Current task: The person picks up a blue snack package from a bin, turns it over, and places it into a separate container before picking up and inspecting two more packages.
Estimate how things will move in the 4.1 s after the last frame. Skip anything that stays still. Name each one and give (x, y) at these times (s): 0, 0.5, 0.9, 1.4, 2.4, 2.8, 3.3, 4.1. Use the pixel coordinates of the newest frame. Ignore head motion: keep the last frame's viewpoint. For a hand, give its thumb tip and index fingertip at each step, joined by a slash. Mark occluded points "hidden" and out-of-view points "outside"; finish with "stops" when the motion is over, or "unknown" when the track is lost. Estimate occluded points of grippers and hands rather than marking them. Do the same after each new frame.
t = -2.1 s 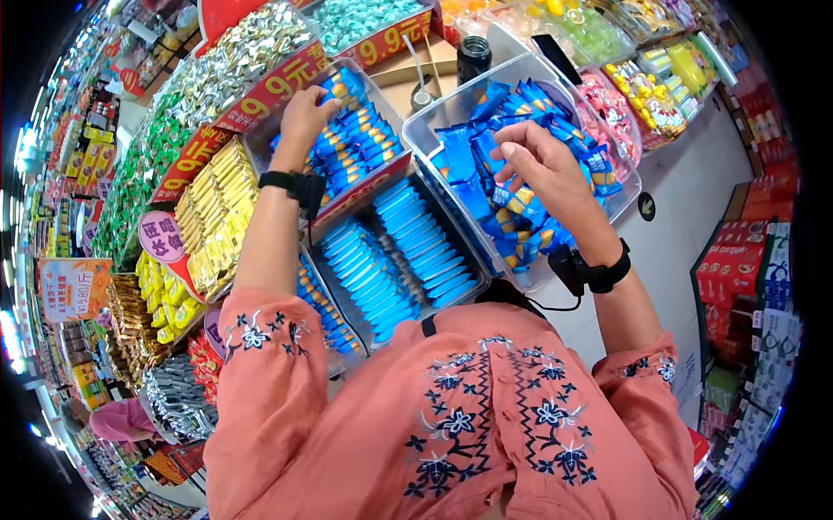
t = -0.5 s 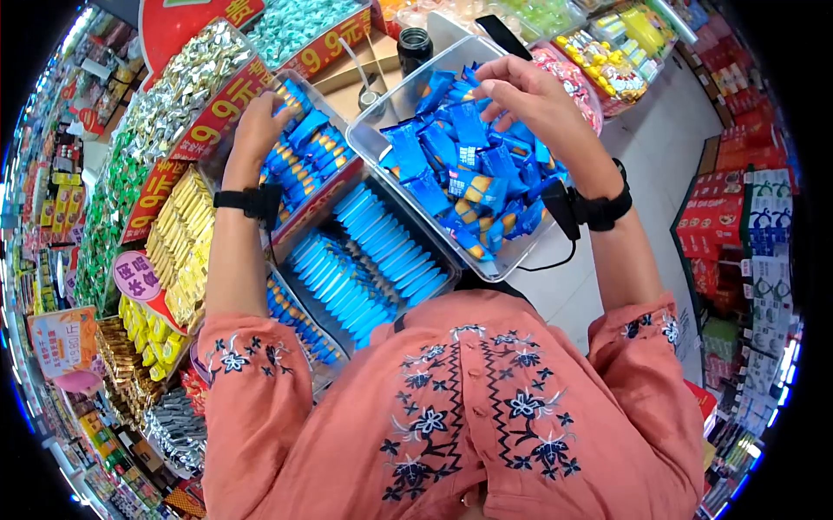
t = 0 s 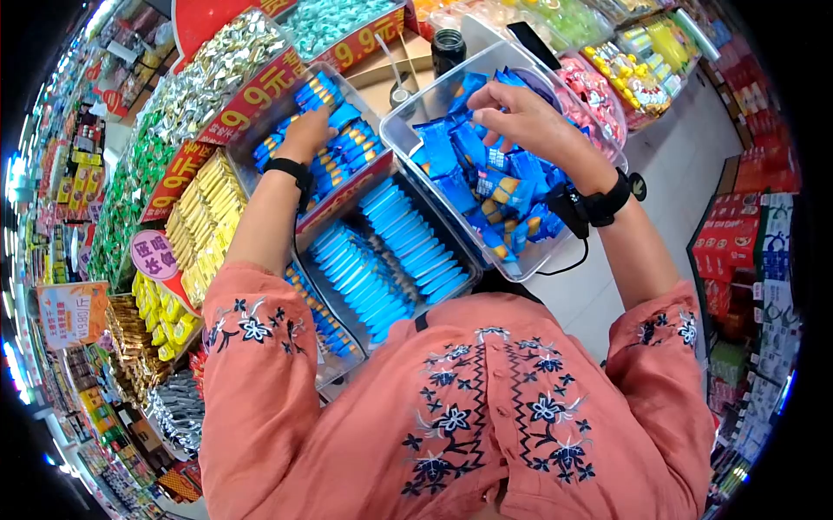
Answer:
left hand: (334, 132)/(325, 117) (334, 136)/(327, 115) (323, 117)/(316, 108) (322, 115)/(318, 106) (325, 121)/(323, 112) (324, 121)/(321, 110) (323, 116)/(319, 100) (323, 113)/(313, 103)
right hand: (477, 114)/(472, 110) (458, 97)/(453, 99) (458, 97)/(454, 99) (462, 105)/(458, 107) (465, 115)/(461, 114) (467, 114)/(462, 116) (462, 116)/(459, 117) (469, 115)/(464, 115)

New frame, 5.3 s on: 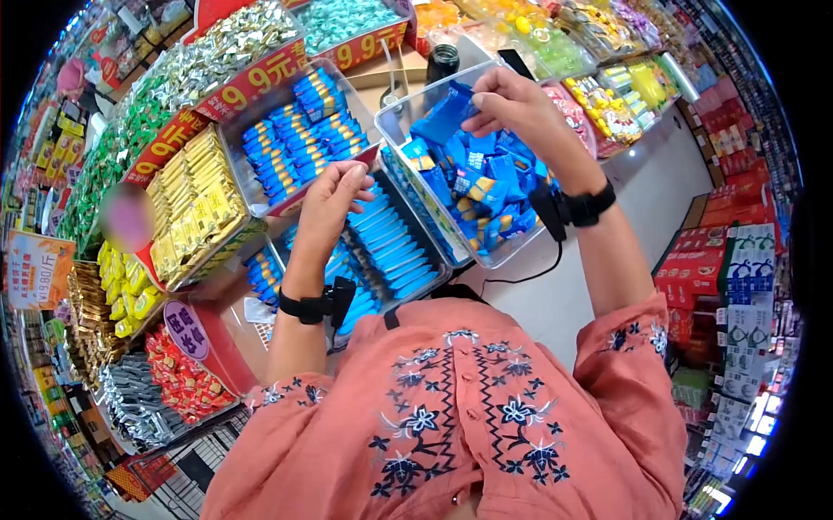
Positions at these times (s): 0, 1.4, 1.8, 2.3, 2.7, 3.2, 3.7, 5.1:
blue snack package: (444, 116) (381, 201) (348, 179) (359, 180) (380, 177) (383, 173) (390, 180) (327, 102)
left hand: (356, 167)/(366, 168) (374, 221)/(378, 210) (358, 196)/(354, 172) (375, 201)/(373, 182) (363, 186)/(365, 177) (364, 183)/(359, 172) (378, 186)/(371, 150) (325, 111)/(318, 96)
right hand: (478, 97)/(475, 99) (397, 171)/(391, 159) (374, 196)/(368, 187) (388, 188)/(380, 185) (408, 180)/(398, 183) (414, 174)/(404, 176) (416, 180)/(409, 176) (457, 98)/(448, 99)

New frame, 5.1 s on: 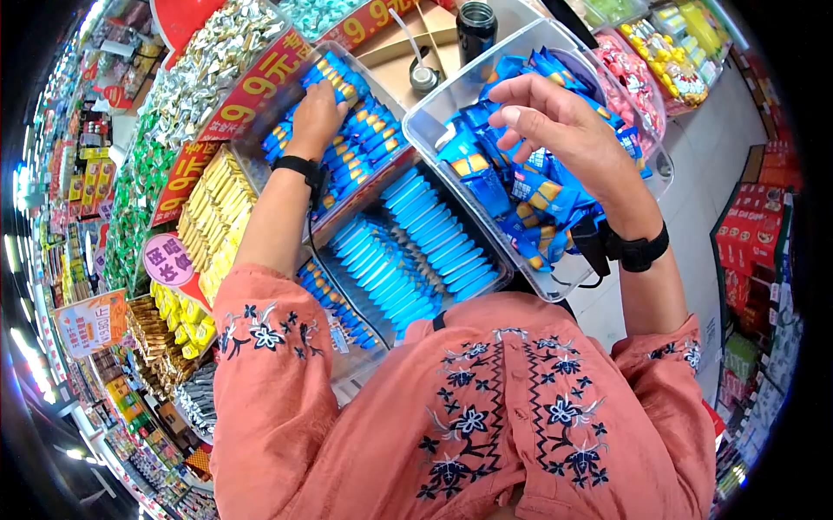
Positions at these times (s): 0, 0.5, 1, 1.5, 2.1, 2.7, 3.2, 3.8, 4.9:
blue snack package: hidden hidden hidden hidden hidden (549, 146) (514, 240) (461, 242) (453, 261)
left hand: (344, 106)/(331, 91) (348, 105)/(339, 88) (348, 97)/(349, 91) (352, 97)/(344, 84) (363, 187)/(366, 162) (434, 253)/(437, 233) (461, 255)/(490, 236) (428, 261)/(436, 238) (426, 263)/(415, 213)
right hand: (508, 112)/(495, 102) (525, 109)/(507, 101) (535, 118)/(518, 110) (550, 124)/(534, 112) (538, 127)/(539, 115) (564, 168)/(572, 153) (564, 262)/(528, 193) (510, 255)/(493, 197) (478, 269)/(463, 242)

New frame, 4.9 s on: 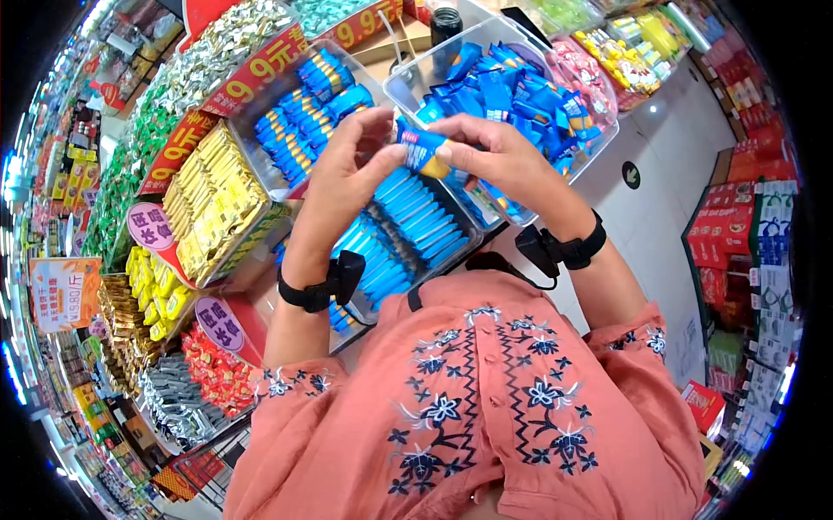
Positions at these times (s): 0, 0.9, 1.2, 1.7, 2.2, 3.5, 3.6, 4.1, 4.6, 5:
blue snack package: (423, 151) (338, 98) (361, 110) (359, 106) (345, 89) hidden hidden hidden hidden hidden
left hand: (401, 146)/(392, 114) (339, 106)/(327, 100) (362, 118)/(350, 109) (359, 114)/(349, 104) (342, 100)/(339, 85) (338, 94)/(330, 77) (341, 92)/(332, 79) (344, 93)/(333, 79) (338, 87)/(326, 75) (338, 53)/(336, 53)
right hand: (444, 151)/(431, 142) (471, 108)/(459, 96) (476, 112)/(467, 101) (474, 112)/(466, 103) (474, 120)/(466, 112) (476, 126)/(465, 125) (475, 126)/(464, 125) (475, 131)/(466, 128) (475, 129)/(467, 128) (513, 59)/(505, 53)

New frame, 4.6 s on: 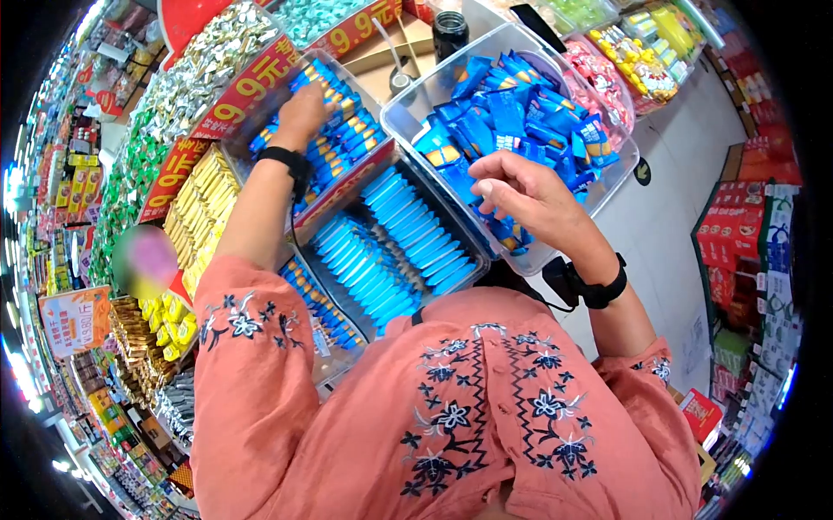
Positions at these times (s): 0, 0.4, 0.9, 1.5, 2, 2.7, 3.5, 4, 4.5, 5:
blue snack package: hidden (512, 119) (506, 115) (471, 160) (405, 195) (420, 226) (409, 196) (310, 135) (336, 112) hidden
left hand: (334, 106)/(319, 93) (322, 97)/(321, 91) (375, 208)/(377, 199) (478, 225)/(427, 146) (373, 209)/(425, 189) (393, 198)/(399, 168) (378, 200)/(369, 160) (312, 147)/(314, 137) (341, 122)/(333, 113) (340, 121)/(333, 105)
right hand: (484, 185)/(475, 178) (531, 96)/(521, 83) (505, 104)/(511, 95) (500, 116)/(505, 116) (445, 161)/(432, 141) (418, 197)/(423, 201) (426, 209)/(422, 197) (439, 160)/(429, 143) (466, 142)/(454, 135) (467, 139)/(457, 135)

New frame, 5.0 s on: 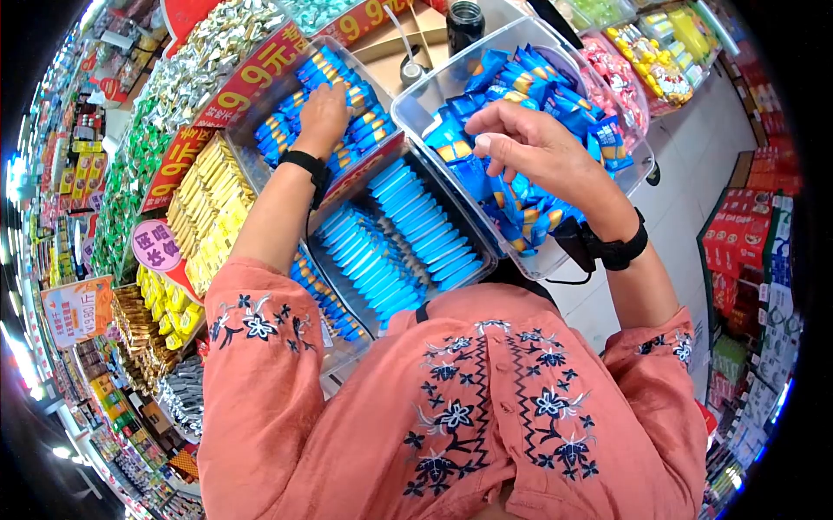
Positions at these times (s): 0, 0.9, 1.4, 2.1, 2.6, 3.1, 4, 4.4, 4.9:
blue snack package: hidden hidden hidden (518, 140) (498, 192) (490, 185) (489, 158) (486, 165) (463, 155)
left hand: (349, 110)/(341, 94) (348, 87)/(333, 86) (391, 184)/(393, 183) (405, 227)/(408, 224) (448, 209)/(462, 190) (466, 202)/(464, 182) (477, 156)/(457, 138) (451, 162)/(425, 131) (442, 177)/(439, 162)
right hand: (483, 140)/(472, 133) (522, 124)/(510, 115) (489, 129)/(483, 106) (515, 121)/(516, 105) (547, 206)/(549, 178) (540, 175)/(530, 169) (524, 176)/(504, 158) (518, 170)/(498, 159) (505, 156)/(490, 141)

